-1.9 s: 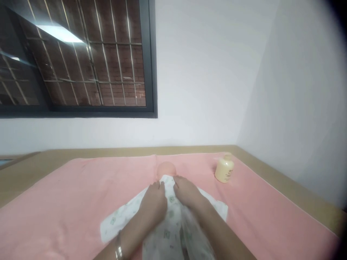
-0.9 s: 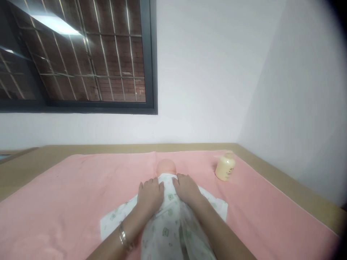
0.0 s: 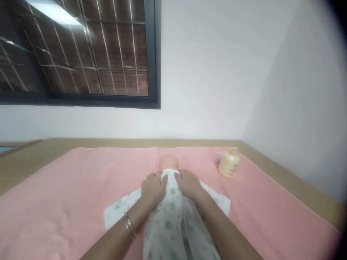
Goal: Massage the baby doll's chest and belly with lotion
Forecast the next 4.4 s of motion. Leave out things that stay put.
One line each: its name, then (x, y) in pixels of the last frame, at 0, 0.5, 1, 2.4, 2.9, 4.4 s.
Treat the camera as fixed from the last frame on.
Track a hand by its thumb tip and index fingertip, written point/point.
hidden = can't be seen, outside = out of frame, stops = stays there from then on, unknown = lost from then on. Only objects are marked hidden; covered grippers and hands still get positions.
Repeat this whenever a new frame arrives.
baby doll in white patterned onesie: (173, 210) (174, 211) (174, 210) (171, 203) (170, 205) (175, 207)
left hand: (165, 176)/(162, 178) (165, 175)/(161, 177) (165, 175)/(162, 178) (161, 181)/(165, 176) (162, 181)/(166, 175) (164, 194)/(166, 181)
right hand: (177, 173)/(179, 177) (177, 173)/(179, 177) (178, 174)/(179, 178) (180, 181)/(176, 180) (179, 185)/(175, 184) (179, 170)/(181, 177)

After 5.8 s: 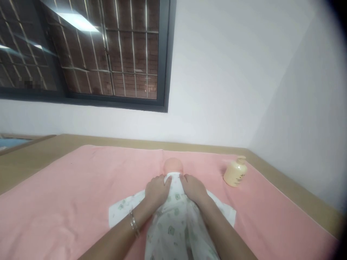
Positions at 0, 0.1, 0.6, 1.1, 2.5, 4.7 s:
left hand: (170, 176)/(165, 183) (169, 176)/(166, 183) (169, 176)/(166, 183) (169, 176)/(165, 183) (162, 181)/(163, 181) (173, 189)/(172, 181)
right hand: (182, 173)/(183, 183) (181, 173)/(183, 183) (182, 174)/(184, 183) (182, 174)/(183, 183) (186, 184)/(185, 185) (182, 180)/(181, 183)

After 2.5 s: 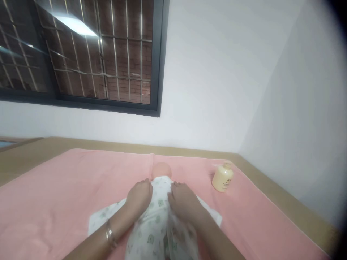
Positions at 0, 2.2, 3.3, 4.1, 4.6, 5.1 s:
left hand: (148, 187)/(150, 188) (159, 196)/(159, 188) (163, 185)/(157, 192) (162, 185)/(157, 191) (163, 185)/(156, 191) (174, 214)/(175, 203)
right hand: (171, 191)/(171, 192) (168, 186)/(168, 190) (166, 181)/(171, 187) (167, 182)/(171, 187) (167, 182)/(171, 186) (171, 187)/(166, 191)

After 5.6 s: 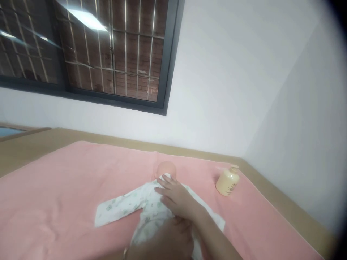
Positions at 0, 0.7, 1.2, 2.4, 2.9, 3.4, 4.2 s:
baby doll in white patterned onesie: (165, 216) (165, 216) (165, 216) (165, 216) (168, 208) (177, 205) (177, 205)
left hand: (194, 247)/(197, 242) (197, 257)/(191, 243) (197, 255)/(190, 241) (196, 253)/(189, 243) (190, 243)/(190, 239) (209, 166)/(215, 169) (217, 154)/(222, 158)
right hand: (162, 196)/(154, 189) (162, 196)/(156, 181) (161, 197)/(158, 179) (160, 199)/(158, 181) (168, 193)/(164, 174) (262, 162)/(252, 153) (243, 159)/(230, 157)

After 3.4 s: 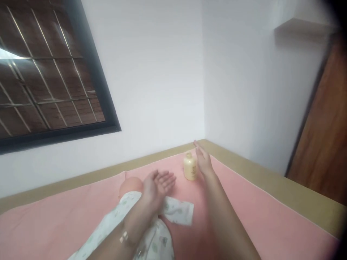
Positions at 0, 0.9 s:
left hand: (160, 172)/(166, 171) (171, 153)/(179, 154)
right hand: (197, 147)/(193, 141) (188, 149)/(183, 151)

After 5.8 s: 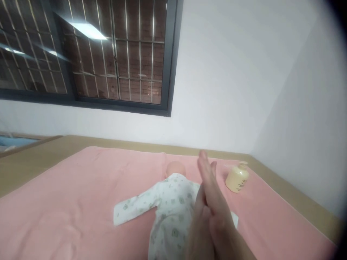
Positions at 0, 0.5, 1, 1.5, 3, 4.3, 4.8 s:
baby doll in white patterned onesie: (176, 215) (176, 215) (176, 206) (176, 206) (178, 208) (178, 204) (183, 202)
left hand: (227, 240)/(227, 206) (205, 237)/(206, 236) (199, 232)/(200, 226) (199, 233)/(200, 230) (199, 236)/(199, 238) unknown
right hand: (190, 185)/(191, 156) (194, 167)/(190, 158) (165, 200)/(159, 193) (173, 208)/(167, 207) (180, 198)/(171, 197) (177, 208)/(167, 206) (183, 199)/(175, 187)

